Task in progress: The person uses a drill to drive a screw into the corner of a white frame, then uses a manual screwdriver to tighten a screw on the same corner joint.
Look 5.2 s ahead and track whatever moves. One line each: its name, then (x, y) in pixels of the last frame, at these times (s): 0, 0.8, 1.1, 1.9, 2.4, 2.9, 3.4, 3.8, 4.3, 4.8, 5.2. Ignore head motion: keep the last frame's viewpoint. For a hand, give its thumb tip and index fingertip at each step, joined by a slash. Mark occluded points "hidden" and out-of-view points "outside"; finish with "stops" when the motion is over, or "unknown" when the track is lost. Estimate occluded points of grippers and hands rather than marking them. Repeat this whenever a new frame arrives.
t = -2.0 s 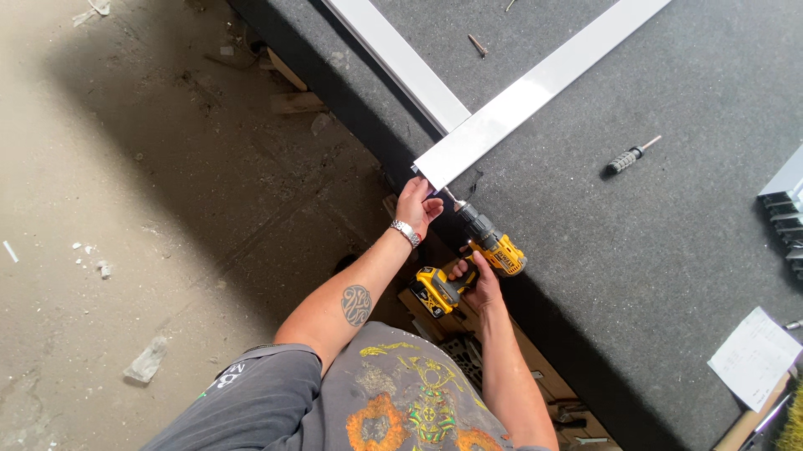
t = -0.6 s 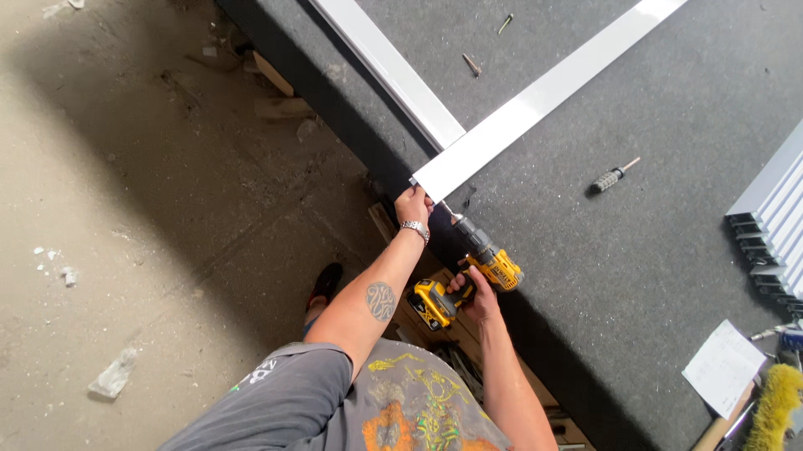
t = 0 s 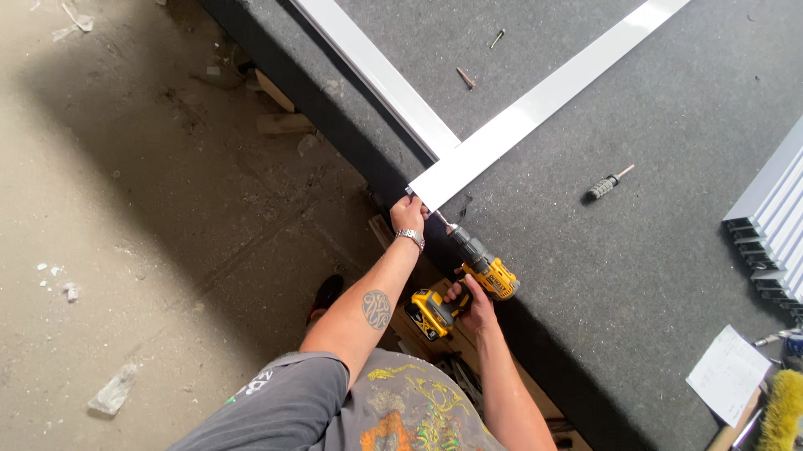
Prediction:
yellow and black cordless drill: (474, 281) (473, 278) (476, 283) (607, 256) stops
right hand: (465, 272)/(454, 269) (459, 273)/(458, 283) (460, 279)/(457, 292) (591, 237)/(592, 249) (560, 277)/(581, 282) (435, 212)/(438, 207) stops

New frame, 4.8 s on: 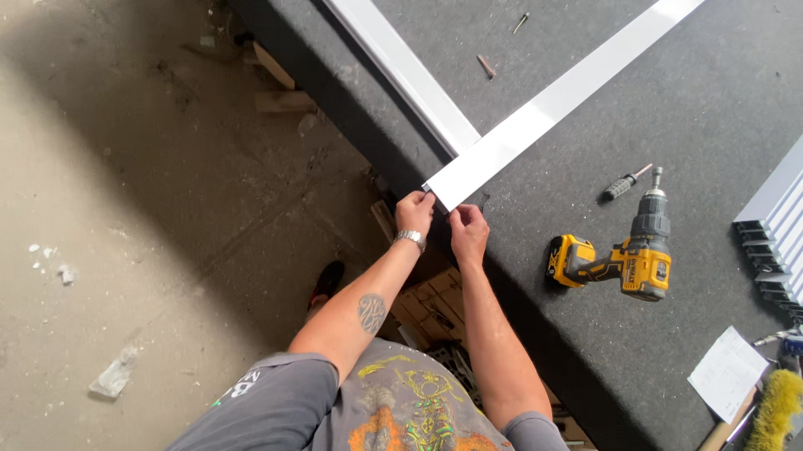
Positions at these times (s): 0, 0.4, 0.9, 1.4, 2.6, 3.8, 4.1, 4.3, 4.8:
left hand: (431, 195)/(431, 196) (429, 193)/(430, 177) (432, 192)/(429, 179) (423, 198)/(423, 188) (430, 195)/(429, 179) (431, 194)/(429, 182) (429, 197)/(425, 190) (437, 203)/(436, 198) (436, 205)/(438, 197)

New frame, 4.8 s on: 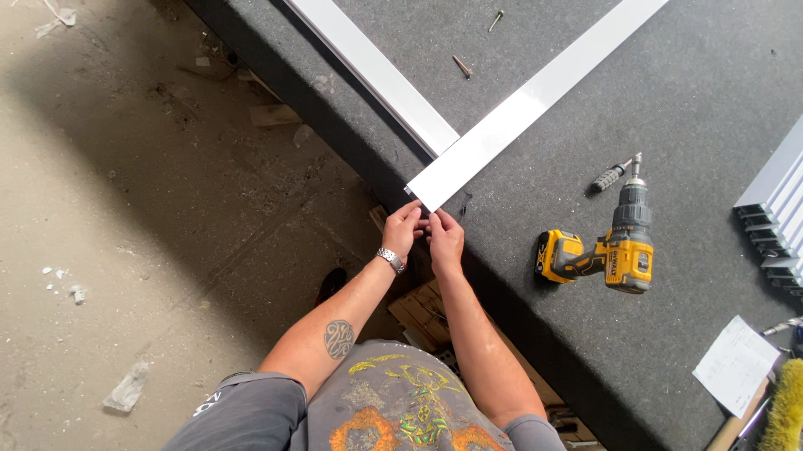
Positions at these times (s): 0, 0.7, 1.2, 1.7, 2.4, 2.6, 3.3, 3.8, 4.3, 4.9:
yellow and black cordless drill: (612, 253) (612, 253) (612, 253) (574, 279) (467, 288) (469, 285) stops
left hand: (419, 209)/(421, 202) (423, 197)/(426, 201) (423, 191)/(427, 203) (421, 191)/(427, 205) (422, 189)/(423, 204) (422, 189)/(422, 202) (422, 194)/(420, 201) stops
right hand: (431, 215)/(433, 206) (435, 211)/(428, 210) (542, 279)/(557, 292) (560, 273)/(548, 286) (467, 279)/(453, 275) (468, 275)/(454, 271) (470, 270)/(453, 268) stops

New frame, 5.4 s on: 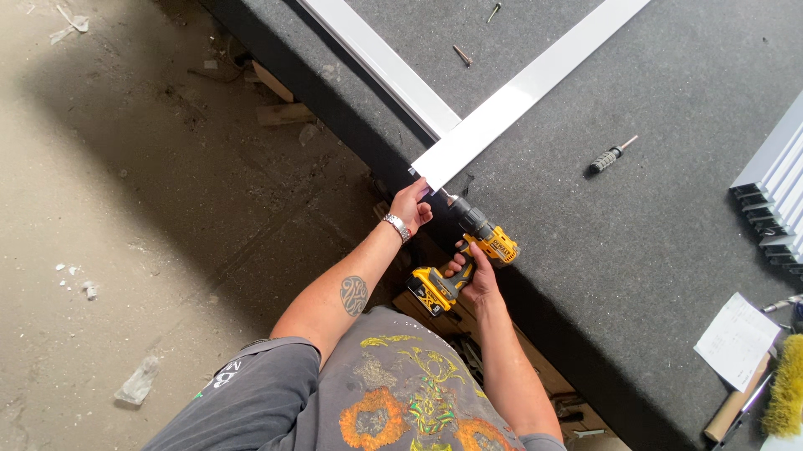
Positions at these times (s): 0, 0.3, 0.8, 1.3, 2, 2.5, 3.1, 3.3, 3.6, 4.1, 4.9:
yellow and black cordless drill: (474, 254) (474, 253) (474, 253) (472, 252) (469, 251) (467, 248) (460, 245) (458, 237) (458, 234) (464, 242) (471, 244)
shorter white frame profile: (365, 50) (365, 50) (365, 50) (365, 50) outside outside outside outside outside outside outside
left hand: (424, 178)/(425, 184) (424, 178)/(425, 183) (423, 178)/(426, 183) (421, 180)/(425, 185) (398, 117)/(426, 91) (393, 151)/(420, 116) (405, 168)/(424, 126) (406, 162)/(423, 121) (405, 159)/(422, 118) (404, 164)/(423, 127) (405, 169)/(427, 136)
right hand: (470, 242)/(457, 243) (470, 241)/(456, 243) (472, 241)/(456, 240) (472, 240)/(456, 239) (468, 238)/(452, 236) (466, 234)/(450, 233) (461, 235)/(445, 232) (459, 228)/(445, 225) (459, 226)/(445, 223) (463, 235)/(448, 233) (469, 236)/(454, 236)

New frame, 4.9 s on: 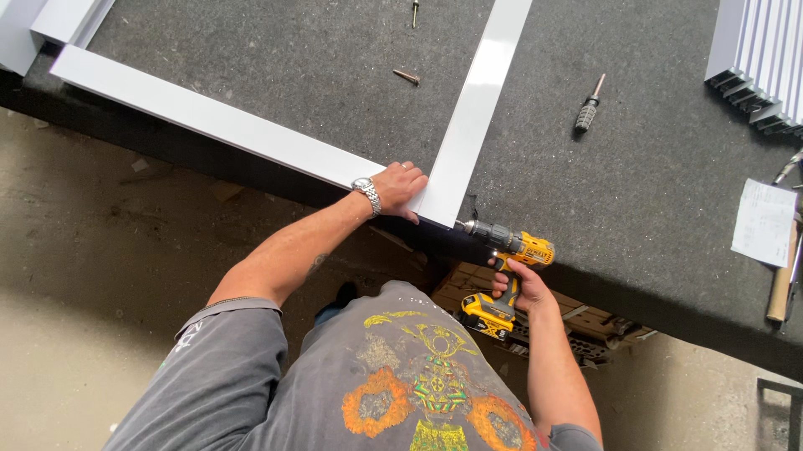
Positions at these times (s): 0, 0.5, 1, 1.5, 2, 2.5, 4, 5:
shorter white frame profile: (232, 127) (246, 132) (245, 135) (245, 132) (247, 133) (245, 133) (248, 129) (251, 127)

